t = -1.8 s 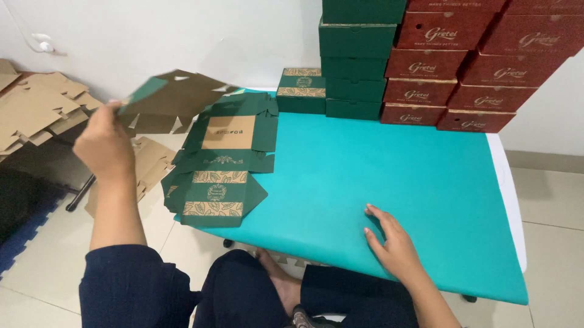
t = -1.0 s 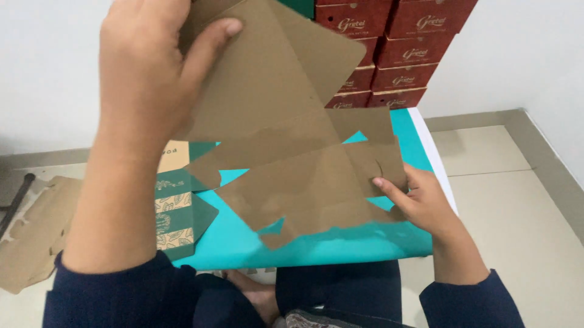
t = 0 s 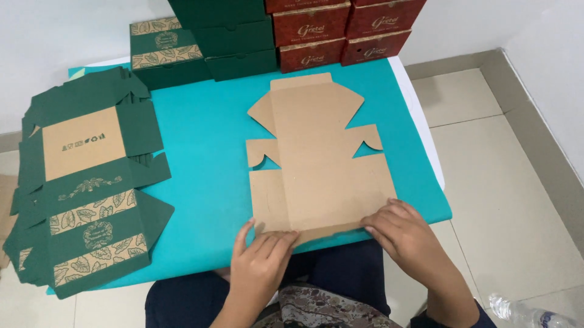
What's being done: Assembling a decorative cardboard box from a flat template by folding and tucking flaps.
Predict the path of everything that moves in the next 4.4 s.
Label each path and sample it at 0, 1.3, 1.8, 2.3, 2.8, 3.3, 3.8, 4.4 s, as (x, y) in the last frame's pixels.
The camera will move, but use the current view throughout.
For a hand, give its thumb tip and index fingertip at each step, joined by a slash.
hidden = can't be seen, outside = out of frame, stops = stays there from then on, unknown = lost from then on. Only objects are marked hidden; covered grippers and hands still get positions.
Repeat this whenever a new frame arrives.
green and brown cardboard box template: (315, 157) (320, 153) (318, 155) (317, 153) (316, 153) (316, 168) (319, 203) (317, 182)
left hand: (289, 240)/(296, 234) (306, 255)/(289, 210) (305, 252)/(289, 211) (305, 251)/(289, 211) (306, 249)/(288, 211) (303, 266)/(286, 229) (262, 256)/(261, 243) (338, 262)/(315, 211)
right hand: (367, 230)/(362, 227) (304, 244)/(313, 207) (337, 236)/(349, 195) (324, 233)/(328, 195) (324, 233)/(329, 195) (335, 245)/(325, 216) (352, 234)/(336, 221) (321, 200)/(320, 171)

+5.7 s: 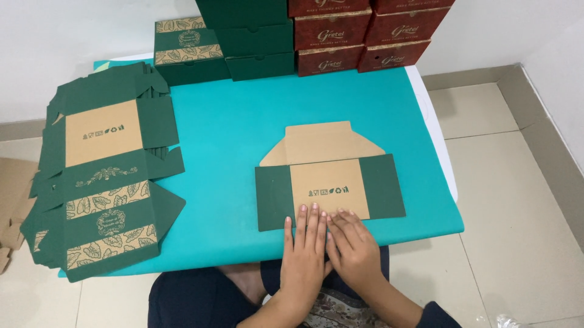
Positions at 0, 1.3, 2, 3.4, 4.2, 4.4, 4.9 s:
green and brown cardboard box template: (328, 182) (326, 185) (329, 200) (324, 176) stops
left hand: (331, 245)/(324, 211) (333, 244)/(331, 221) (280, 228)/(233, 188) (334, 269)/(321, 221) (331, 257)/(318, 214) (334, 255)/(317, 216) (336, 253)/(317, 214)
right hand: (330, 234)/(328, 222) (370, 189)/(376, 187) (352, 199)/(360, 190) (316, 225)/(308, 195) (326, 235)/(324, 217) (358, 225)/(358, 210) (326, 231)/(323, 217)

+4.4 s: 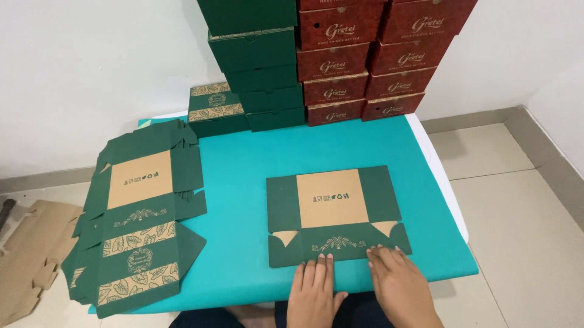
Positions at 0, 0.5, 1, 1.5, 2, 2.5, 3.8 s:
left hand: (348, 297)/(330, 256) (350, 295)/(330, 254) (336, 277)/(331, 255) (343, 290)/(332, 258) (326, 307)/(306, 259) (329, 305)/(309, 259) (264, 276)/(276, 270)
right hand: (370, 265)/(369, 250) (338, 271)/(335, 257) (335, 266)/(331, 257) (338, 273)/(333, 258) (376, 260)/(371, 250) (387, 185)/(394, 191) (328, 284)/(320, 262)

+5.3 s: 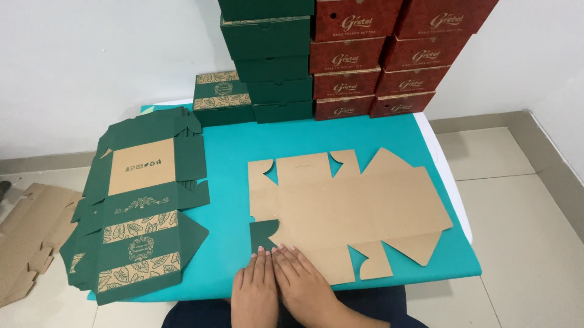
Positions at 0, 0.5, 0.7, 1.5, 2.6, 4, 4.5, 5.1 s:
left hand: (272, 275)/(269, 253) (273, 275)/(269, 253) (272, 275)/(270, 253) (277, 272)/(269, 252) (288, 271)/(289, 249) (286, 274)/(285, 250) (294, 271)/(285, 249) (295, 274)/(280, 248)
right hand: (278, 279)/(270, 257) (279, 281)/(271, 258) (279, 282)/(271, 258) (294, 313)/(277, 268) (306, 263)/(300, 249) (345, 259)/(338, 243) (314, 274)/(306, 252) (296, 269)/(289, 247)

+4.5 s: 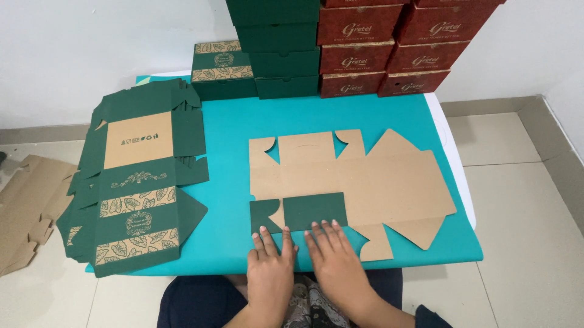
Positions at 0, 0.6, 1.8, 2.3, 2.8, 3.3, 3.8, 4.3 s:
green and brown cardboard box template: (347, 190) (348, 189) (348, 188) (349, 186) (327, 201) stops
left hand: (294, 250)/(285, 229) (295, 254)/(281, 228) (295, 260)/(280, 229) (288, 255)/(276, 230) (284, 276)/(269, 261) (339, 276)/(323, 236) (333, 273)/(319, 239) (334, 270)/(322, 239)
right hand: (314, 254)/(307, 232) (296, 249)/(289, 227) (330, 241)/(331, 223) (378, 260)/(370, 229) (349, 256)/(340, 244) (347, 232)/(342, 211) (344, 255)/(333, 237) (331, 257)/(326, 238)

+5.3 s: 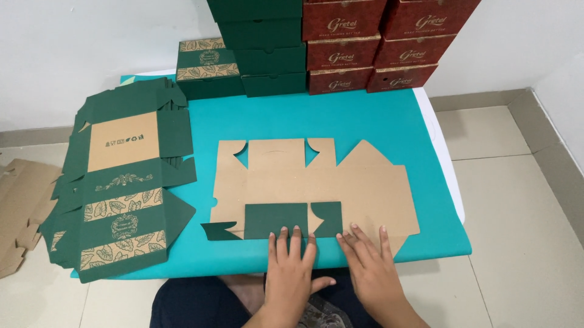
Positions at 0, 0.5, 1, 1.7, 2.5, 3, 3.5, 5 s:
green and brown cardboard box template: (314, 196) (314, 195) (314, 193) (312, 194) (312, 192) (315, 194) (355, 198) (334, 179)
left hand: (335, 287)/(310, 237) (358, 291)/(350, 236) (359, 287)/(350, 234) (360, 286)/(349, 233) (348, 291)/(348, 241) (355, 303)/(350, 247) (301, 269)/(306, 260) (303, 265)/(302, 264)
right hand: (346, 261)/(338, 236) (375, 266)/(368, 238) (382, 228)/(389, 213) (390, 243)/(383, 235) (418, 227)/(411, 224) (416, 235)/(408, 224) (336, 279)/(320, 272) (366, 268)/(355, 252)

